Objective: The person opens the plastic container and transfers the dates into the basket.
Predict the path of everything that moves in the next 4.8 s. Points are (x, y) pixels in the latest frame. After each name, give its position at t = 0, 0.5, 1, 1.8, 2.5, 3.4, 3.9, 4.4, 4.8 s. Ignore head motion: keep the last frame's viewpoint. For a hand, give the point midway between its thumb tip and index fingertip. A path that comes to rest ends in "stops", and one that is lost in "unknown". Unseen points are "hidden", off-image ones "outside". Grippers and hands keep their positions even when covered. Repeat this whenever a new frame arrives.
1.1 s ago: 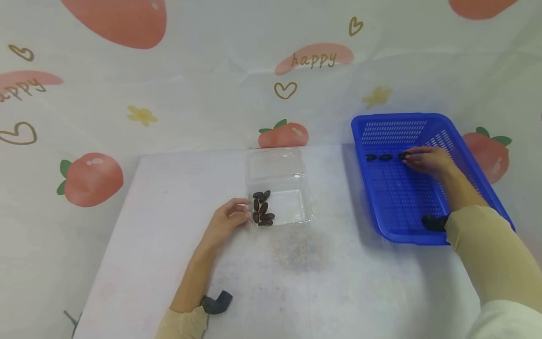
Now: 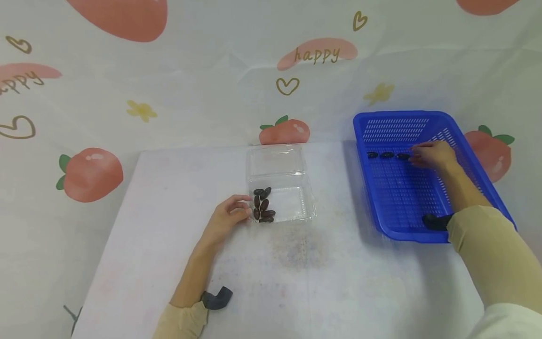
right hand: (415, 147) (397, 124) (373, 120) (314, 158) (277, 185) (269, 190) stops

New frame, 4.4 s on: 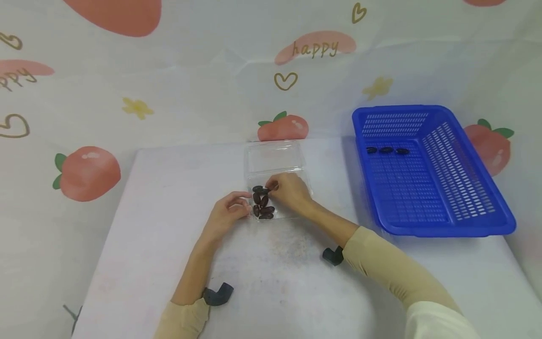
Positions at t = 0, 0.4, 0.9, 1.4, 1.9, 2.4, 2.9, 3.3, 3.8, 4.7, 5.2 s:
dark brown date: (264, 191) (264, 189) (275, 177) (299, 163) (340, 144) (368, 142) (378, 139) (377, 140) (374, 149) (376, 160) (375, 161)
right hand: (265, 192) (266, 190) (278, 177) (304, 161) (344, 140) (373, 137) (384, 135) (385, 137) (381, 147) (378, 159) (385, 143)

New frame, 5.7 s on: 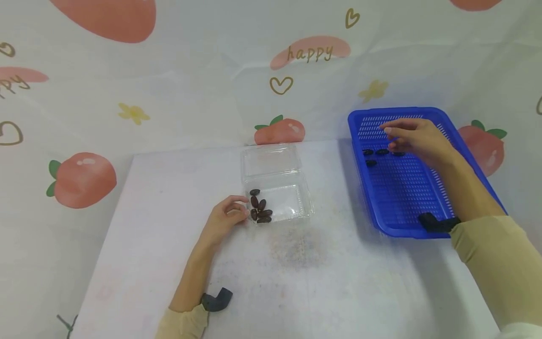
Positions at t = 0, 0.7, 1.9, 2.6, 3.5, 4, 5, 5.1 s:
dark brown date: (266, 213) (266, 213) (266, 213) (266, 213) (265, 213) (265, 212) (271, 193) (274, 190)
right hand: (383, 129) (347, 140) (286, 186) (269, 199) (265, 214) (264, 209) (272, 192) (275, 189)

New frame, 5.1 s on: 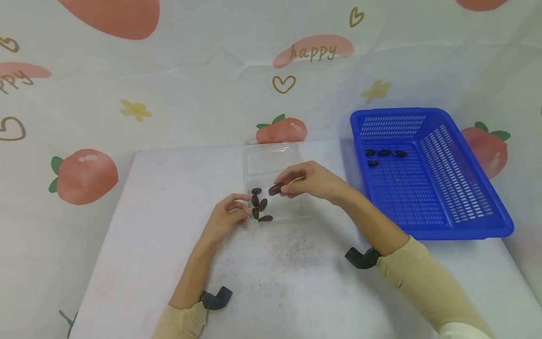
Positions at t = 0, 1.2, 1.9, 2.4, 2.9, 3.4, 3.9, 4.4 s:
dark brown date: (275, 189) (358, 145) (383, 141) (389, 150) (386, 162) stops
right hand: (276, 188) (361, 143) (389, 139) (394, 147) (389, 161) (391, 163) (396, 148) (370, 136)

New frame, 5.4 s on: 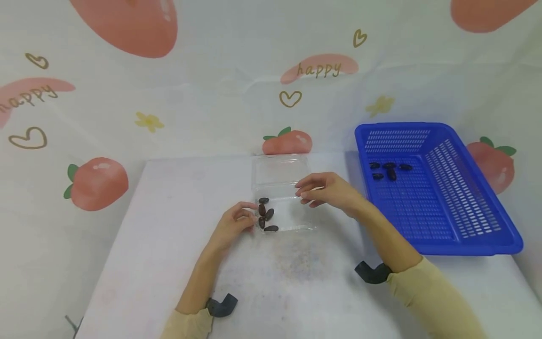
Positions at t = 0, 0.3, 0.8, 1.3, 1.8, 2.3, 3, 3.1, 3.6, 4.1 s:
dark brown date: (269, 215) (269, 215) (269, 215) (269, 215) (270, 215) (267, 208) (288, 194) (295, 191) (340, 176) (377, 166)
right hand: (297, 192) (287, 196) (274, 206) (270, 212) (268, 218) (267, 211) (286, 195) (295, 192) (340, 176) (383, 165)

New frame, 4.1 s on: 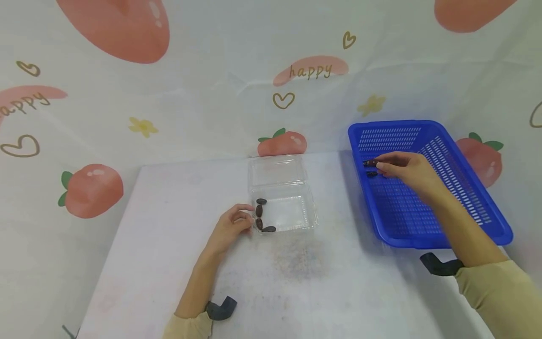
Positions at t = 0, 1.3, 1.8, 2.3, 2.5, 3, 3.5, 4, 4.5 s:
dark brown date: (370, 164) (375, 182) stops
right hand: (376, 163) (377, 180) (380, 184) (384, 175) (384, 170) (380, 161) (343, 174) (305, 197) (278, 209)

